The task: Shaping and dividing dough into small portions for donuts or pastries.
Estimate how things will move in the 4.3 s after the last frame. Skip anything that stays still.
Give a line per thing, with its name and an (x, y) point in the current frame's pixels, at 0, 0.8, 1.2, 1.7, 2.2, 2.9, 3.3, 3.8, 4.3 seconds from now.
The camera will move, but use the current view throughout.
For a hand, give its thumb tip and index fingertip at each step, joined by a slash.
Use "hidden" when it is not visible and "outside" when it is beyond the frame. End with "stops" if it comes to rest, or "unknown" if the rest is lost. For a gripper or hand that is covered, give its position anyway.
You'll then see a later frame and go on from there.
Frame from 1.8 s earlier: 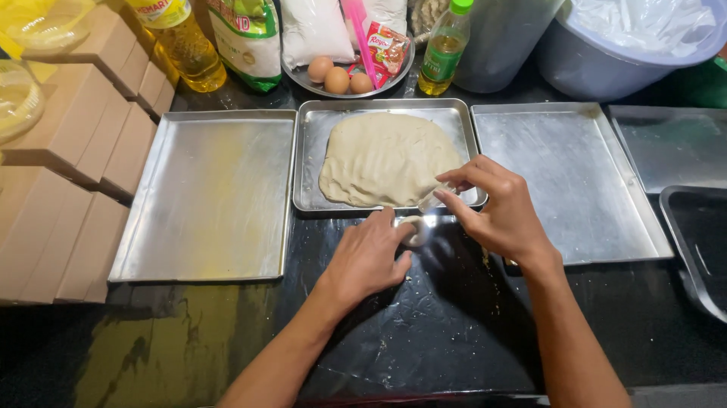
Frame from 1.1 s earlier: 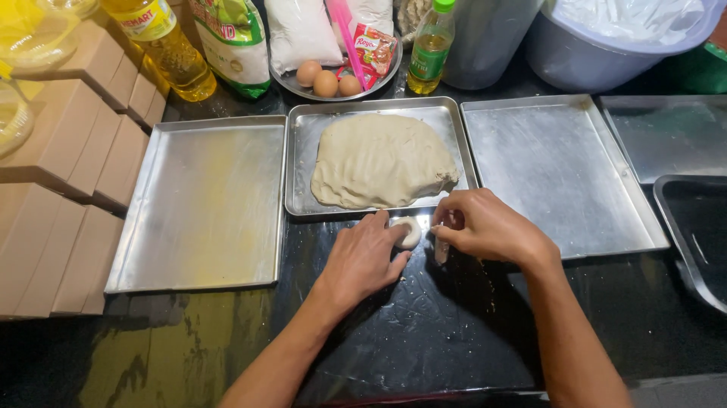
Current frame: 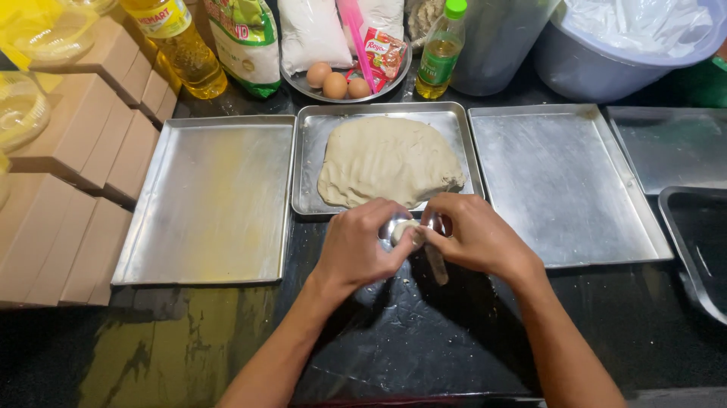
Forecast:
small dough ring: (406, 232) (406, 224) (382, 220) (381, 220) (378, 222) (380, 224) (378, 222) (380, 221) (375, 223)
left hand: (411, 231)/(404, 217) (382, 197)/(380, 213) (351, 182)/(409, 196) (356, 182)/(405, 200) (363, 187)/(400, 200) (367, 187)/(402, 205) (354, 182)/(399, 197) (356, 181)/(402, 200) (349, 179)/(395, 197)
right hand: (421, 232)/(431, 225) (405, 229)/(419, 224) (380, 248)/(387, 228) (373, 245)/(386, 231) (377, 249)/(380, 226) (395, 223)/(401, 191) (391, 248)/(388, 230) (386, 245)/(387, 227) (386, 254)/(381, 234)

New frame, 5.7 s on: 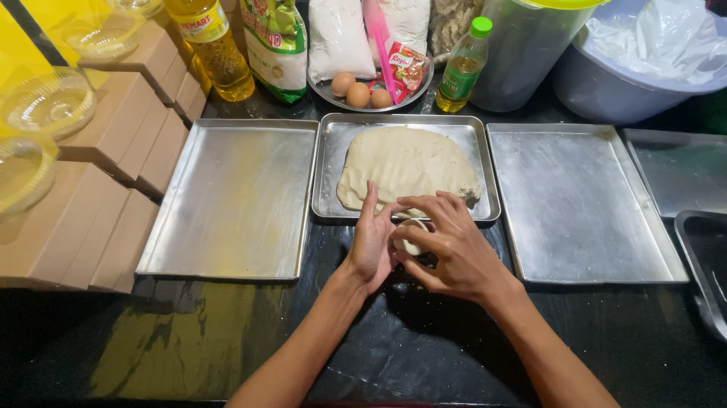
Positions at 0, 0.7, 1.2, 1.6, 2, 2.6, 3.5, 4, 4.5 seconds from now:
small dough ring: (412, 236) (406, 231) (404, 232) (408, 232) (401, 230) (400, 235) (416, 224) (421, 219) (420, 225)
left hand: (364, 185)/(418, 202) (353, 182)/(418, 194) (357, 182)/(415, 193) (372, 183)/(416, 198) (363, 182)/(412, 195) (361, 182)/(410, 197) (395, 195)/(432, 208) (383, 188)/(441, 203) (382, 188)/(440, 210)
right hand: (401, 262)/(398, 239) (406, 257)/(395, 232) (418, 257)/(403, 218) (410, 258)/(401, 213) (415, 254)/(411, 234) (411, 239)/(406, 217) (430, 218)/(423, 202) (436, 206)/(418, 197) (430, 219)/(416, 202)

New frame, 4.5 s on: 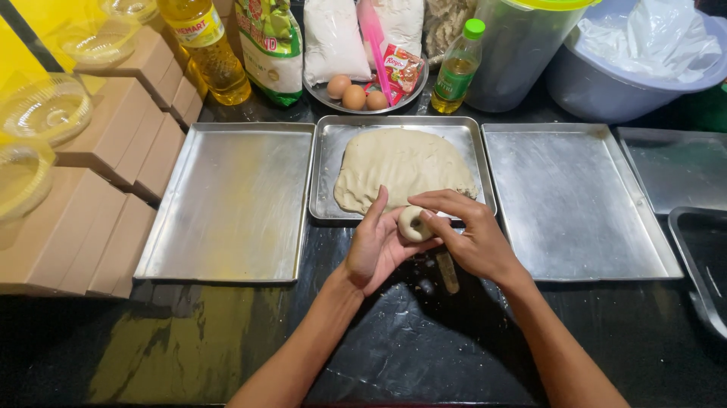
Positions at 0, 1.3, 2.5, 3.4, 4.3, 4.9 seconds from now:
small dough ring: (416, 223) (423, 211) (518, 135) (507, 138) stops
left hand: (378, 186)/(436, 208) (410, 208)/(414, 197) (439, 211)/(453, 217) (438, 213)/(451, 219) (440, 216)/(452, 223) (442, 217)/(454, 222)
right hand: (426, 216)/(412, 200) (432, 210)/(424, 201) (533, 120)/(528, 120) (522, 124)/(519, 122) (534, 154)/(515, 124) (544, 153)/(511, 130)

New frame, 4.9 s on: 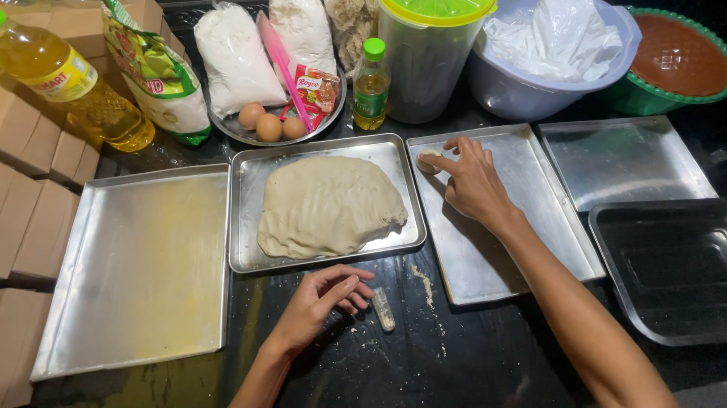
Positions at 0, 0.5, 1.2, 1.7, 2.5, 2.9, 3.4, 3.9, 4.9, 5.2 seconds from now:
small clear tube cutter: (383, 309) (383, 309) (383, 309) (383, 309) (407, 302) (424, 324) (436, 348) (433, 347) (443, 330) (463, 333)
left hand: (354, 280)/(371, 279) (353, 281)/(370, 280) (354, 280)/(372, 277) (316, 261)/(315, 254) (337, 341)/(271, 302) (383, 339)/(320, 286) (423, 345)/(385, 275) (383, 357)/(347, 307) (412, 337)/(355, 289) (439, 319)/(396, 273)
right hand: (460, 179)/(424, 159) (466, 179)/(448, 156) (461, 182)/(453, 154) (417, 218)/(409, 199) (387, 333)/(383, 303) (408, 364)/(403, 330) (425, 399)/(414, 362) (418, 392)/(405, 356) (437, 369)/(429, 336) (460, 368)/(452, 337)

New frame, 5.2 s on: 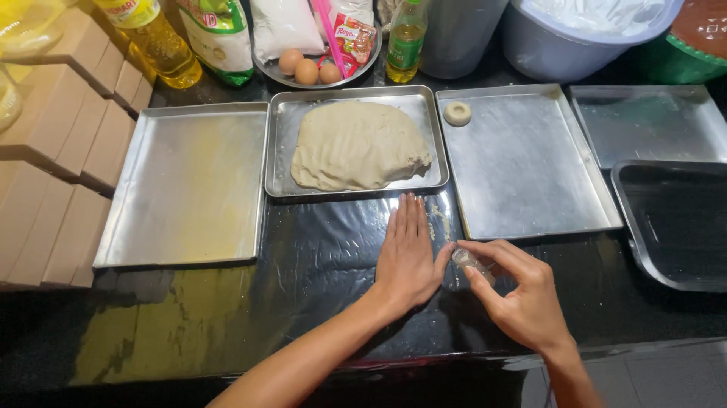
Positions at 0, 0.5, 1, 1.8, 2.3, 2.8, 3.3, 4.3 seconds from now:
small clear tube cutter: (473, 266) (481, 269) (481, 264) (482, 269) (461, 266) (472, 270) (467, 258) (420, 228)
left hand: (452, 243)/(416, 201) (441, 217)/(436, 197) (456, 211)/(439, 197) (450, 239)/(435, 200) (373, 241)/(325, 203) (443, 225)/(427, 196) (449, 220)/(449, 214) (382, 196)/(372, 193)
right hand: (468, 270)/(463, 243) (477, 271)/(472, 245) (477, 266)/(474, 239) (479, 272)/(473, 244) (454, 272)/(447, 244) (466, 273)/(460, 245) (460, 262)/(456, 237) (406, 234)/(402, 209)

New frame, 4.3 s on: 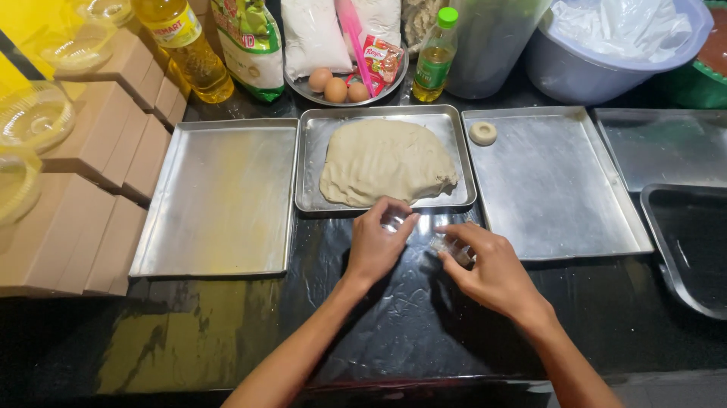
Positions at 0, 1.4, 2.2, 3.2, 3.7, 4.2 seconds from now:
small clear tube cutter: (453, 249) (418, 260) stops
left hand: (416, 217)/(406, 212) (431, 200)/(440, 157) (437, 182)/(447, 149) (441, 189)/(448, 159) stops
right hand: (442, 256)/(437, 231) (436, 180)/(456, 167) (440, 173)/(451, 155) (448, 179)/(452, 162) (441, 179)/(453, 167) (450, 176)/(454, 162)

